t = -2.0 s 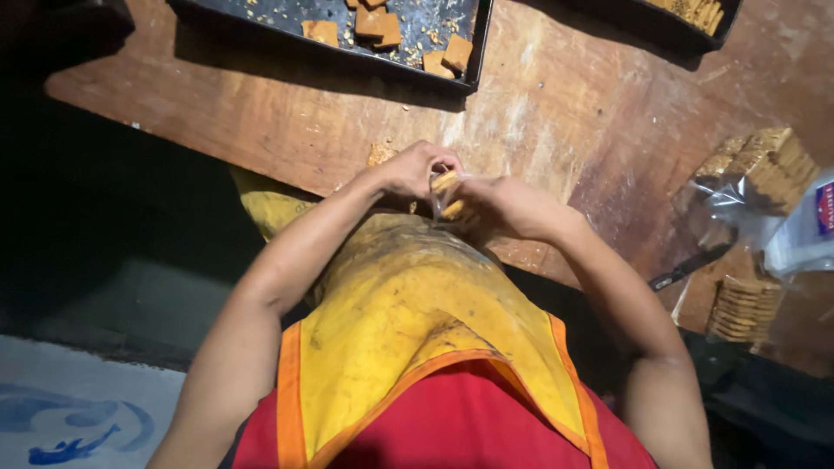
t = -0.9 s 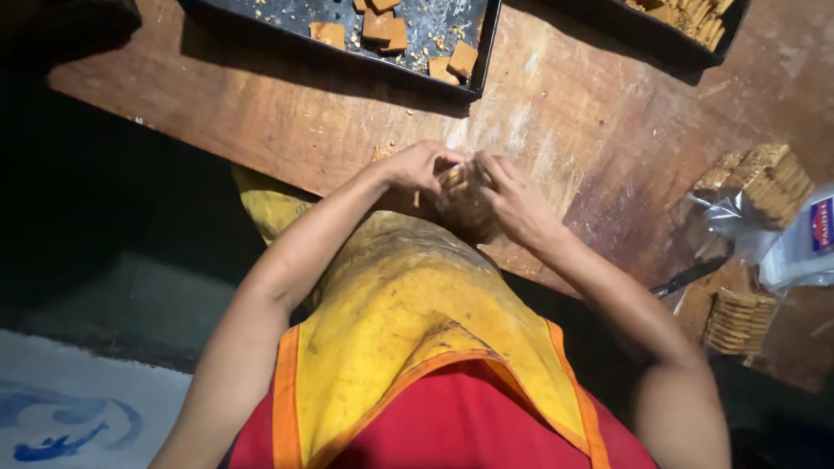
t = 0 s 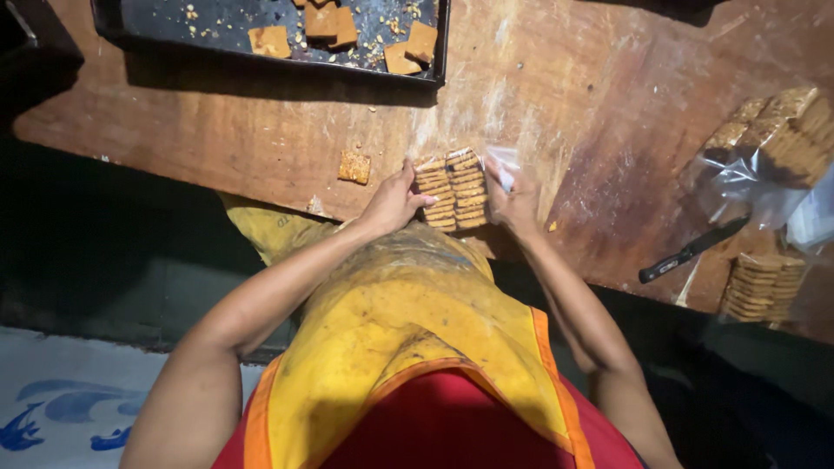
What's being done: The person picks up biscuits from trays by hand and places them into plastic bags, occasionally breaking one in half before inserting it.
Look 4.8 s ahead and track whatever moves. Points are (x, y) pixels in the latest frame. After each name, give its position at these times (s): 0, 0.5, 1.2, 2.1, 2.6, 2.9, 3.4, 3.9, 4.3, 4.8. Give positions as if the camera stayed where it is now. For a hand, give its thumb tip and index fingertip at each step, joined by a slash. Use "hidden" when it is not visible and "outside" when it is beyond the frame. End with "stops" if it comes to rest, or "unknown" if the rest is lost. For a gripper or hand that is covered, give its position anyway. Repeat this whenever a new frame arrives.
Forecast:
clear bag filled with biscuits: (452, 191) (450, 190) (452, 156) (440, 137) (467, 133) (465, 128) (469, 140) (481, 138) (491, 169) (675, 182)
left hand: (430, 198)/(406, 155) (430, 180)/(413, 149) (436, 145)/(432, 93) (519, 196)/(518, 195) (449, 226)/(440, 183) (450, 189)/(439, 191) (459, 216)/(445, 211) (473, 134)/(477, 95) (488, 145)/(509, 114) (493, 181)/(508, 181)
right hand: (489, 174)/(487, 160) (489, 189)/(479, 171) (470, 184)/(488, 146) (456, 206)/(469, 181) (450, 181)/(460, 180) (455, 170)/(464, 181) (481, 172)/(479, 168) (483, 173)/(482, 172) (490, 200)/(483, 197) (655, 215)/(662, 209)

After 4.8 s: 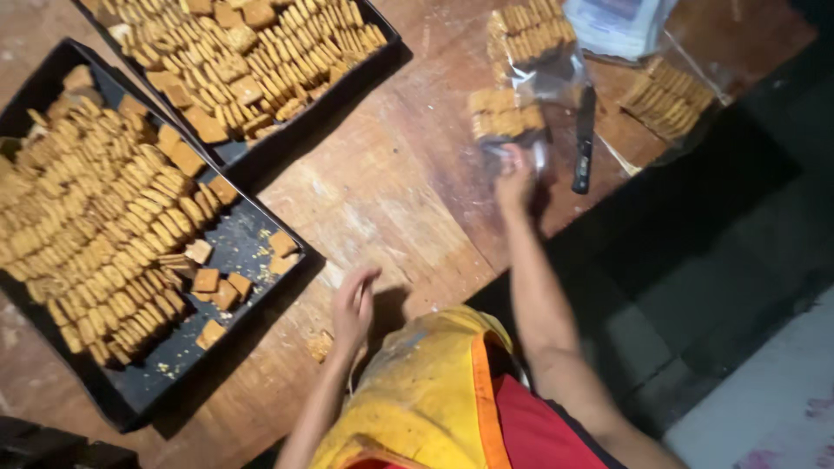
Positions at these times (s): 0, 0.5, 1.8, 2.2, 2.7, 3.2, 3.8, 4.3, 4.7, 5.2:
clear bag filled with biscuits: (506, 122) (510, 104) stops
clear plastic bag with Paudel label: hidden hidden (400, 209) (329, 299) (343, 291) (371, 226) (401, 146) stops
clear plastic bag with Paudel label: hidden hidden (145, 365) outside (286, 338) (440, 237) (450, 229) (383, 210) (233, 330) (299, 355)
left hand: (370, 281)/(375, 272) (336, 327)/(324, 308) (314, 297)/(301, 277) (240, 376)/(242, 347) (277, 314)/(286, 311) (336, 246)/(333, 231) (439, 237)/(439, 237) (372, 225)/(369, 216) (332, 270)/(327, 263) (358, 303)/(357, 291)
right hand: (505, 161)/(505, 153) (584, 70)/(589, 59) (338, 237)/(349, 241) (277, 289)/(268, 260) (390, 267)/(386, 261) (495, 237)/(504, 229) (456, 227)/(456, 229) (478, 274)/(501, 288) (504, 379)/(510, 378) (425, 298)/(428, 304)

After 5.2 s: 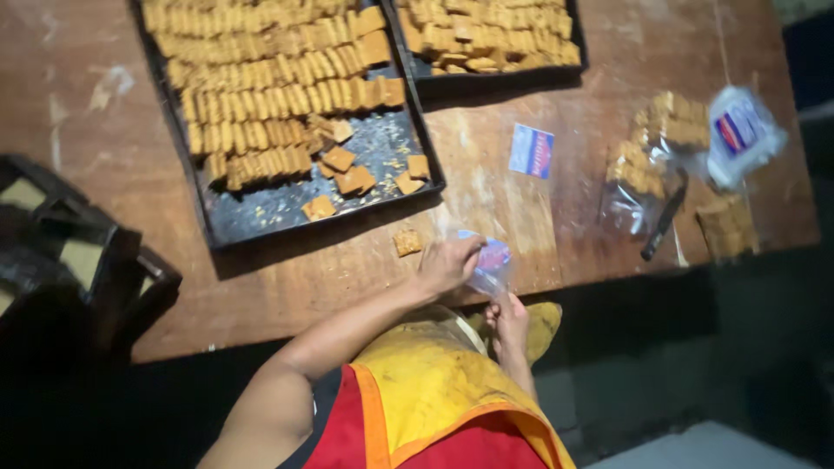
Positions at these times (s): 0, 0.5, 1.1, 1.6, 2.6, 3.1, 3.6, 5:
clear plastic bag with Paudel label: (487, 264) (471, 240) (497, 247) stops
stack of square biscuits: (375, 94) (375, 94) (375, 94) (386, 102) (367, 85) (465, 233) (475, 238) (476, 250)
left hand: (481, 255)/(487, 244) (478, 269)/(484, 257) (451, 219)/(441, 191) (415, 101)/(354, 82) (381, 103)/(364, 74) (416, 237)/(441, 179) (436, 232)/(442, 175) (437, 226)/(447, 192)
right hand: (500, 287)/(494, 295) (486, 284)/(484, 274) (496, 309)/(495, 299) (490, 322)/(488, 313) (504, 317)/(500, 310) (427, 240)/(471, 181) (457, 226)/(482, 187) (461, 225)/(459, 198)

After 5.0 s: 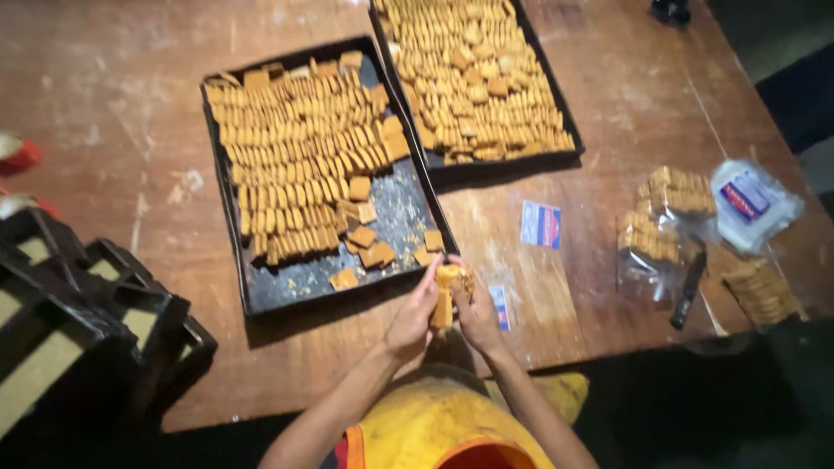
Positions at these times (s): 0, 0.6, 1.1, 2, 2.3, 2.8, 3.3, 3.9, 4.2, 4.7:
stack of square biscuits: (451, 285) (455, 298) (438, 301) (453, 299) (447, 304) (440, 303) (444, 298) (438, 298) stops
left hand: (433, 284)/(441, 256) (435, 309)/(438, 270) (448, 302)/(452, 285) (436, 304)/(439, 284) (434, 303)/(432, 286) (442, 322)/(435, 283) (446, 320)/(434, 279) (436, 324)/(425, 283) (432, 316)/(419, 281) (426, 302)/(425, 283)
right hand: (455, 283)/(452, 261) (452, 299)/(453, 284) (442, 311)/(450, 275) (453, 314)/(470, 276) (446, 322)/(462, 284) (457, 315)/(458, 284) (448, 311)/(457, 278) (451, 286)/(471, 262) (437, 295)/(455, 273) (453, 329)/(459, 271)

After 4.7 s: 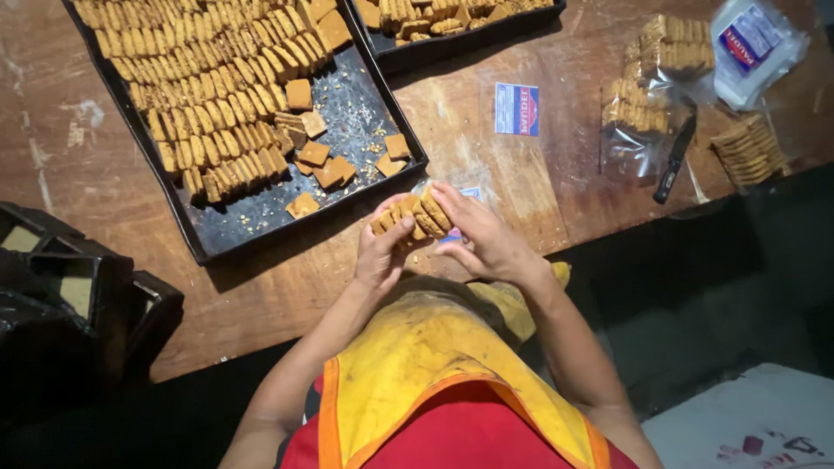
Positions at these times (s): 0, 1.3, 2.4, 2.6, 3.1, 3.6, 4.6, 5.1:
clear plastic bag with Paudel label: (465, 198) (465, 198) (481, 209) (486, 207) (485, 224) (460, 261) (479, 193) (476, 210)
stack of square biscuits: (413, 215) (447, 209) (528, 274) (527, 251) (524, 244) (494, 247) (500, 248) (478, 228)
left hand: (407, 222)/(406, 198) (431, 225)/(440, 198) (455, 220)/(459, 208) (453, 214)/(459, 201) (461, 224)/(456, 222) (464, 234)/(459, 234) (496, 251)/(501, 242) (501, 292)/(510, 276)
right hand: (440, 251)/(441, 186) (428, 248)/(464, 192) (536, 288)/(536, 254) (535, 269)/(536, 231) (534, 264)/(532, 224) (498, 275)/(501, 221) (497, 274)/(511, 226) (469, 244)/(493, 206)

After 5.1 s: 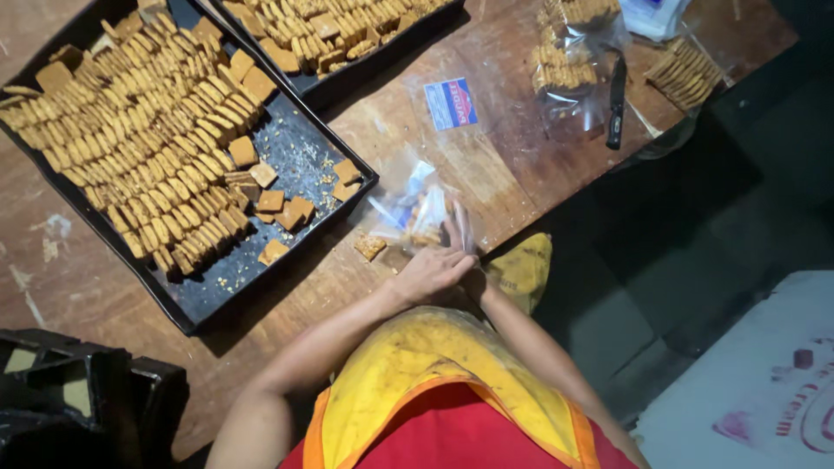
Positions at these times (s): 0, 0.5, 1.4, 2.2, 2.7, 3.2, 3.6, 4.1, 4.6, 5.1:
clear plastic bag with Paudel label: (417, 208) (417, 226) (398, 223) (387, 244) (396, 240) stops
stack of square biscuits: (427, 224) (410, 222) (404, 214) (389, 222) (394, 222) (394, 222) (394, 222) (394, 222) (394, 222) hidden
single square biscuit: (370, 245) (370, 245) (370, 245) (350, 251) (287, 236) hidden hidden hidden hidden hidden
small bunch of square biscuits: (294, 212) (294, 212) (294, 212) (294, 212) (294, 212) (294, 212) (294, 212) (293, 210) (296, 196) (396, 246)
left hand: (464, 282)/(468, 263) (447, 273)/(459, 264) (443, 260)/(444, 233) (368, 268)/(336, 240) (298, 244)/(279, 226) (286, 218)/(293, 198) (263, 213)/(286, 192) (300, 216)/(298, 199) (308, 203)/(306, 188) (377, 242)/(401, 226)
right hand: (420, 243)/(433, 199) (411, 237)/(421, 198) (414, 234)/(423, 201) (447, 266)/(451, 244) (489, 282)/(488, 274) (491, 284)/(490, 277) (490, 284)/(491, 275) (488, 281)/(489, 273) (492, 281)/(491, 273) (404, 269)/(389, 242)

